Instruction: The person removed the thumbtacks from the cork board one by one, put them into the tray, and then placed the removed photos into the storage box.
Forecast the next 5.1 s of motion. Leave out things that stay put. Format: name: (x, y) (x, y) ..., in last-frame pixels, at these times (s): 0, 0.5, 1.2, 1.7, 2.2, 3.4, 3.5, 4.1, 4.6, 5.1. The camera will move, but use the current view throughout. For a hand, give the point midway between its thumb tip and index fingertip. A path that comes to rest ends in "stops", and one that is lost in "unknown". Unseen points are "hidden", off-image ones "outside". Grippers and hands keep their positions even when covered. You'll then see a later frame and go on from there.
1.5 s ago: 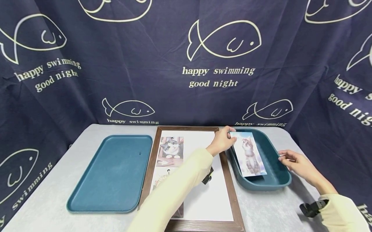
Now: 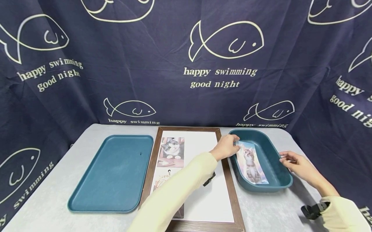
left hand: (243, 143) (243, 144) (230, 143) (217, 141) (202, 138) (178, 139) stops
right hand: (285, 159) (284, 158) (284, 157) (286, 153) (277, 148) (237, 147) (233, 147) (218, 148) (207, 147) (198, 146)

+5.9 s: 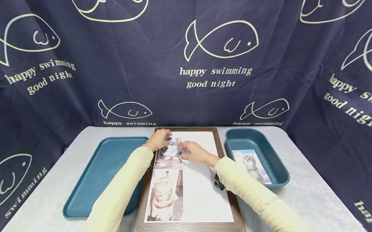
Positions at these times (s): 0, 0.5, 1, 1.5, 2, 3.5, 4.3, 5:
right hand: (184, 154) (180, 158) stops

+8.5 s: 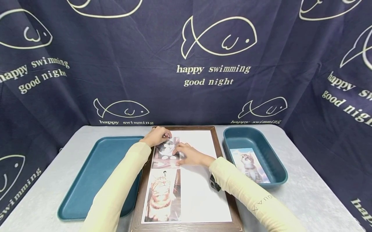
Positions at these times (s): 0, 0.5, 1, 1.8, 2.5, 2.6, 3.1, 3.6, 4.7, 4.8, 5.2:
small black thumbtack: (169, 138) (169, 138) (168, 138) (167, 136) (161, 137) (159, 137) (151, 139) (143, 141) (139, 146) (139, 147) hidden
left hand: (173, 139) (173, 139) (173, 139) (172, 137) (165, 138) (164, 138) (156, 139) (147, 141) (142, 148) stops

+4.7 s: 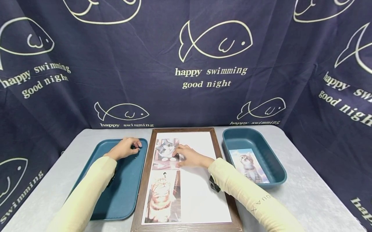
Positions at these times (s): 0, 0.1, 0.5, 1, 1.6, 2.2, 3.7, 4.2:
left hand: (142, 149) (142, 149) (143, 149) (147, 145) (155, 142) (162, 141) (165, 142) (165, 142)

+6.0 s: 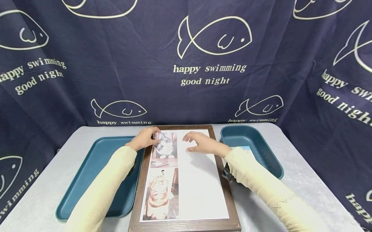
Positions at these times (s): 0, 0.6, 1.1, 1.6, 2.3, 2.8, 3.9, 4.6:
gray and white cat photo: (164, 150) (165, 150) (164, 150) (164, 149) (164, 149) (164, 147) (168, 139) (181, 139)
left hand: (163, 137) (162, 136) (162, 134) (162, 134) (161, 133) (160, 131) (163, 122) (176, 120)
right hand: (188, 146) (210, 143) (227, 142) (244, 140) (266, 140) (271, 142) (273, 146) (273, 146)

